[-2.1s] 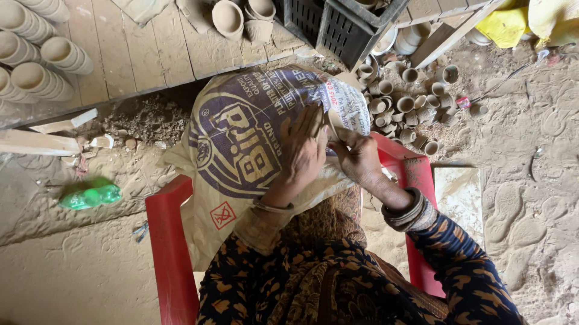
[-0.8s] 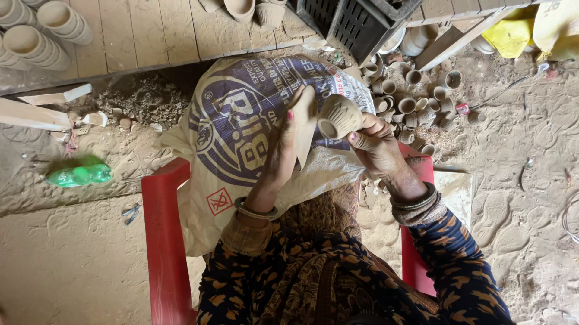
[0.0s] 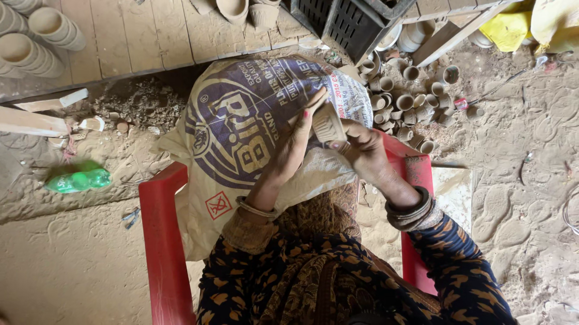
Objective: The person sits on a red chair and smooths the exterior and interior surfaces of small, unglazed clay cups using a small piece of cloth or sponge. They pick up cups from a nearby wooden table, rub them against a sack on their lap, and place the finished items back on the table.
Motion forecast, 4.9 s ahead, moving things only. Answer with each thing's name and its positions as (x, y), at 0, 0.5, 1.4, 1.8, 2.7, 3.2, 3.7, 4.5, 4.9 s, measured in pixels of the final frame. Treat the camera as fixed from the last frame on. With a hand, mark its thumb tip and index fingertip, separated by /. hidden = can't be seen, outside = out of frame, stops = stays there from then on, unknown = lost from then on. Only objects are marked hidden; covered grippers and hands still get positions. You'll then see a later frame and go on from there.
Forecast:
small ribbed clay cup: (328, 125) (332, 133) (324, 129) (344, 140) (335, 123) (348, 125) (335, 120) (335, 125) (334, 127)
beige sanding cloth piece: (315, 108) (324, 110) (317, 107) (336, 112) (305, 123) (341, 118) (312, 118) (309, 110) (307, 106)
left hand: (302, 112)/(318, 91) (327, 113)/(332, 90) (294, 103)/(319, 95) (331, 108)/(325, 80) (286, 117)/(306, 87) (318, 121)/(319, 90) (296, 118)/(310, 86) (328, 111)/(321, 83) (296, 111)/(303, 89)
right hand: (332, 145)/(329, 130) (335, 153)/(330, 147) (334, 150)/(330, 133) (332, 148)/(327, 140) (350, 136)/(339, 117) (342, 140)/(338, 131) (341, 142)/(339, 125) (337, 146)/(335, 138) (343, 148)/(339, 137)

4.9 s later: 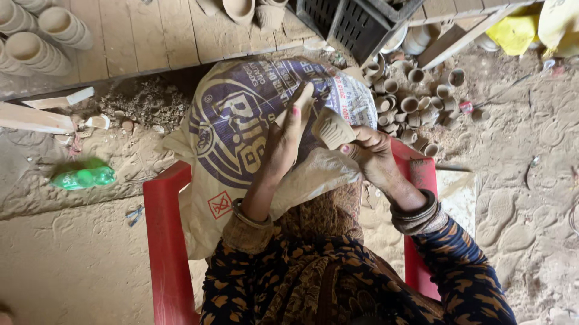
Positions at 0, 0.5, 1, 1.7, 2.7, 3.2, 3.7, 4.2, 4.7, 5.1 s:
small ribbed clay cup: (333, 129) (336, 138) (317, 142) (337, 146) (385, 142) (374, 146) (365, 138) (363, 155) (373, 130) (260, 103)
beige sanding cloth piece: (305, 108) (328, 123) (312, 111) (286, 127) (324, 130) (350, 176) (358, 148) (353, 162) (353, 169) (274, 121)
left hand: (294, 114)/(300, 91) (335, 134)/(330, 109) (291, 123)/(316, 116) (275, 129)/(286, 120) (339, 148)/(338, 134) (365, 165)/(371, 162) (358, 146)/(362, 145) (359, 151)/(362, 156) (355, 160)/(362, 159) (277, 115)/(281, 113)
right hand: (342, 149)/(338, 138) (336, 149)/(333, 141) (333, 159)/(343, 128) (332, 165)/(348, 123) (390, 110)/(359, 130) (376, 143)/(362, 134) (376, 128)/(355, 122) (369, 143)/(357, 130) (397, 112)/(365, 122) (349, 132)/(340, 127)

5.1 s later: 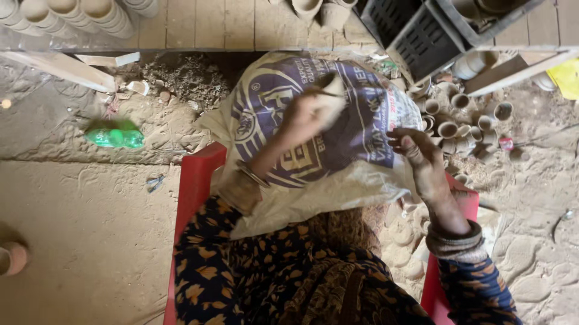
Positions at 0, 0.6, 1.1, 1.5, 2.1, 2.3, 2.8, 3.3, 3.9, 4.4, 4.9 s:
small ribbed clay cup: (329, 88) outside outside outside stops
small ribbed clay cup: (335, 16) (335, 16) (335, 16) (335, 16) (335, 16) (335, 16) (339, 14) (344, 35) (392, 69) (418, 77) (395, 82)
beige sanding cloth piece: (329, 108) (151, 10) (154, 24) (198, 5) (324, 24) (312, 39) (316, 44) (300, 49) (341, 80) (335, 68) (346, 106)
left hand: (334, 103)/(339, 103) (145, 2)/outside (141, 4)/outside outside (317, 32)/(319, 31) (310, 43)/(311, 40) (322, 47)/(326, 43) (328, 61)/(331, 48) (367, 95)/(370, 95) (323, 62)/(332, 49) (338, 88)/(348, 64)
right hand: (406, 138)/(394, 130) (372, 168)/(372, 155) (376, 153)/(380, 141) (370, 128)/(385, 102) (363, 131)/(378, 108) (363, 133)/(377, 110) (363, 135)/(377, 113) (365, 134)/(377, 112) (379, 113)/(383, 92) (435, 87)/(403, 80) (403, 99)/(390, 85)

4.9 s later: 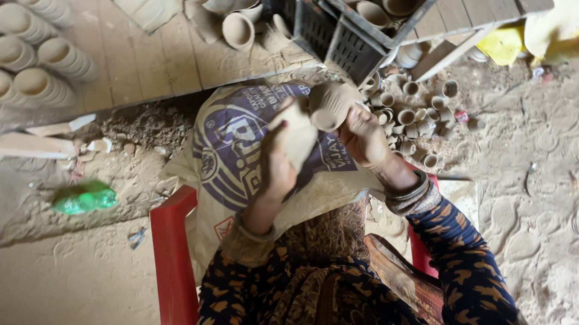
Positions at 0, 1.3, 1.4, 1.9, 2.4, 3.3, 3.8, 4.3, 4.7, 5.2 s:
small ribbed clay cup: (333, 106) (376, 139) (377, 147) (358, 141) hidden hidden hidden hidden hidden (333, 152)
beige sanding cloth piece: (297, 134) (279, 128) (281, 128) (328, 136) (331, 139) (329, 122) (354, 187) (318, 125) (324, 125) (332, 125)
left hand: (283, 120)/(290, 93) (260, 133)/(268, 101) (262, 138)/(272, 106) (356, 176)/(361, 147) (382, 157)/(390, 129) (349, 112)/(360, 97) (371, 181)/(383, 157) (328, 114)/(345, 108) (368, 171)/(377, 145) (331, 104)/(347, 95)
right hand: (348, 116)/(334, 104) (380, 119)/(340, 124) (378, 120)/(342, 137) (352, 130)/(331, 124) (357, 123)/(358, 112) (336, 106)/(338, 98) (354, 153)/(342, 160) (341, 135)/(340, 137) (346, 152)/(339, 163) (341, 143)/(334, 135)

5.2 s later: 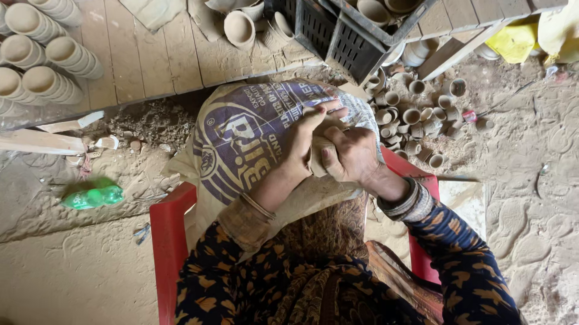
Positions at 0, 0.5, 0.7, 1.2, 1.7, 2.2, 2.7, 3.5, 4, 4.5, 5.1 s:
small ribbed clay cup: (322, 155) hidden hidden hidden (324, 155) (339, 145) (354, 136) (348, 139) (340, 139) (331, 139) (344, 121)
beige sanding cloth piece: (324, 129) (328, 139) (330, 145) (307, 119) (319, 108) (310, 99) (286, 140) (304, 130) (333, 155) (300, 123) (275, 139)
left hand: (322, 108)/(338, 100) (348, 161)/(357, 131) (361, 179)/(372, 155) (329, 123)/(337, 110) (325, 109)/(334, 98) (325, 105)/(328, 91) (266, 117)/(280, 107) (355, 156)/(358, 137) (340, 148)/(341, 145) (330, 151)/(334, 145) (275, 139)/(283, 123)
right hand: (332, 146)/(327, 139) (352, 158)/(338, 144) (351, 158)/(342, 155) (332, 150)/(327, 150) (330, 145)/(327, 136) (332, 143)/(330, 146) (361, 120)/(335, 126) (360, 108)/(336, 120) (333, 132)/(332, 117) (343, 126)/(333, 120) (375, 109)/(339, 110)

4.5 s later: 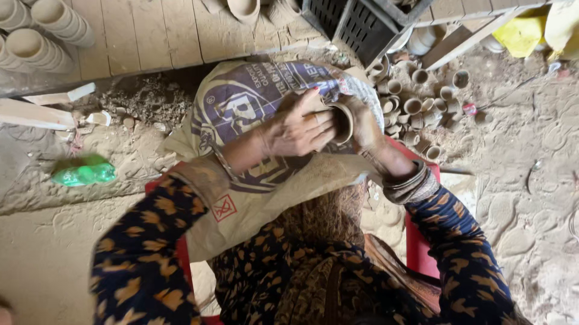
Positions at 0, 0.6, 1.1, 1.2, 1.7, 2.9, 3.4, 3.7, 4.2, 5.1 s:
small ribbed clay cup: (337, 124) (353, 105) (354, 125) (350, 125) (335, 122) (346, 108) (337, 125) (349, 108) (342, 123) (355, 118)
beige sanding cloth piece: (308, 105) (282, 120) (304, 122) (303, 118) (297, 118) (286, 119) (302, 115) (334, 124) (313, 121) (300, 114)
left hand: (338, 135)/(343, 129) (282, 120)/(291, 103) (346, 148)/(350, 134) (346, 142)/(352, 128) (341, 139)/(342, 127) (292, 123)/(298, 109) (341, 134)/(344, 126) (350, 136)/(352, 135) (346, 129)/(348, 121) (321, 132)/(328, 117)
right hand: (351, 110)/(341, 103) (388, 93)/(349, 93) (356, 104)/(338, 106) (346, 112)/(337, 106) (346, 101)/(331, 112) (349, 98)/(343, 88) (341, 102)/(327, 108) (362, 96)/(343, 98) (352, 103)/(339, 102) (372, 91)/(344, 95)

